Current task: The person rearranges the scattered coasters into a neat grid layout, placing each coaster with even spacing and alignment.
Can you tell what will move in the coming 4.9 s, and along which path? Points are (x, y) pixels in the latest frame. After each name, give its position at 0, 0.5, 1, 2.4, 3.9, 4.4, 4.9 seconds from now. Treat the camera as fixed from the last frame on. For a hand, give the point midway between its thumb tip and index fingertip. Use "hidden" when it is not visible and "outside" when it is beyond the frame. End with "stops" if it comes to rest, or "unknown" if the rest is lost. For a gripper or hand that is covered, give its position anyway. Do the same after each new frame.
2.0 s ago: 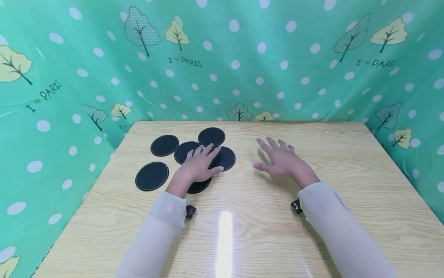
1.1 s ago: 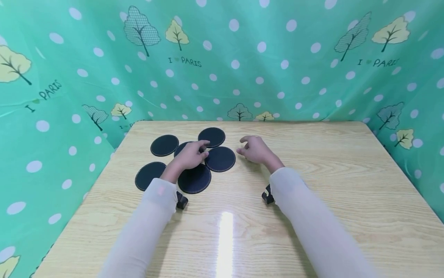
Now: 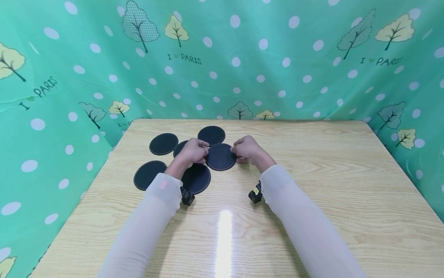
round black coaster: (221, 157) (222, 152) (229, 147) (253, 140) (254, 144) stops
left hand: (205, 148) (207, 147) (213, 141) (239, 135) (240, 138) (232, 134) (216, 130)
right hand: (230, 147) (233, 146) (239, 142) (264, 136) (265, 139) (261, 135) (244, 134)

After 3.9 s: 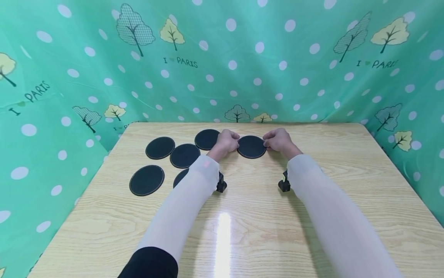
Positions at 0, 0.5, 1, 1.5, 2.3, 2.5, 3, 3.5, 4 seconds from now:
round black coaster: (208, 140) (208, 140) (208, 140) (208, 140) (207, 139) (208, 139) (209, 138) (210, 135) (216, 134)
left hand: (237, 141) (229, 137) (212, 133) (198, 131) (192, 130) (193, 131) (194, 132) (194, 131) (200, 131)
right hand: (262, 141) (258, 138) (241, 137) (228, 135) (219, 134) (218, 134) (221, 134) (221, 133) (227, 130)

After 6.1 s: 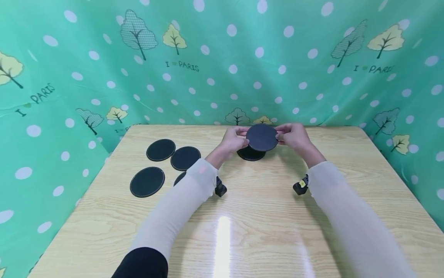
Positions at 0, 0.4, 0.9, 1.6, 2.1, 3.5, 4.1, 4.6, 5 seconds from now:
round black coaster: (262, 137) (271, 140) (277, 143) (283, 146) (283, 147) stops
left hand: (247, 136) (256, 139) (263, 139) (266, 142) (266, 142) (268, 144) (257, 143) (235, 150) (218, 155)
right hand: (275, 133) (284, 136) (290, 138) (295, 142) (295, 143) (294, 143) (280, 141) (257, 146) (241, 152)

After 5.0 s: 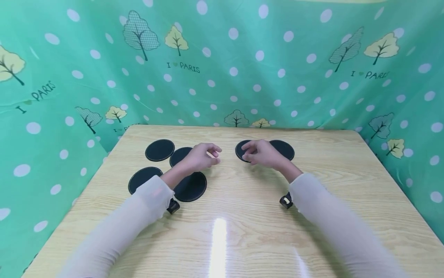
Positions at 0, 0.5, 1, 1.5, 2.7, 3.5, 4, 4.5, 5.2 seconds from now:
round black coaster: (189, 186) (189, 186) (189, 186) (189, 186) (192, 187) (194, 185) (198, 174) (209, 167) (229, 160)
left hand: (218, 156) (199, 164) (182, 170) (173, 176) (177, 181) (176, 182) (180, 171) (190, 164) (211, 157)
right hand: (240, 154) (224, 162) (209, 170) (202, 175) (202, 176) (204, 177) (209, 167) (220, 160) (240, 153)

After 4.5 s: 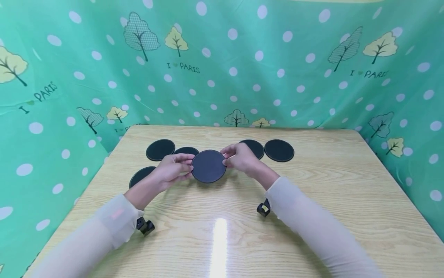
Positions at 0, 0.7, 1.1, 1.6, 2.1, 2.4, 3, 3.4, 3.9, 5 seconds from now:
round black coaster: (209, 166) (229, 159) (239, 158) (252, 156) (265, 153) (272, 150) (285, 148) (295, 148) (301, 146) (312, 151)
left hand: (190, 163) (211, 156) (222, 155) (235, 153) (249, 149) (256, 146) (270, 143) (280, 142) (286, 141) unknown
right hand: (219, 159) (240, 153) (250, 151) (263, 150) (278, 146) (284, 144) (298, 141) (307, 143) (314, 142) (325, 146)

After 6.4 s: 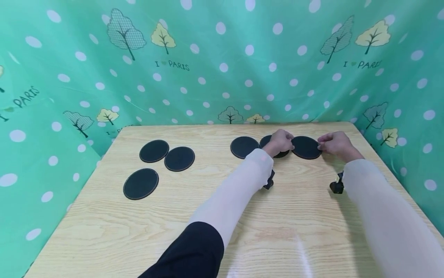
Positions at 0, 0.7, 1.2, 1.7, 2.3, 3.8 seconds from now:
left hand: (294, 142) (286, 137) (261, 138) (232, 143) (199, 153) (160, 152)
right hand: (319, 144) (305, 135) (287, 134) (267, 137) (241, 144) (199, 152)

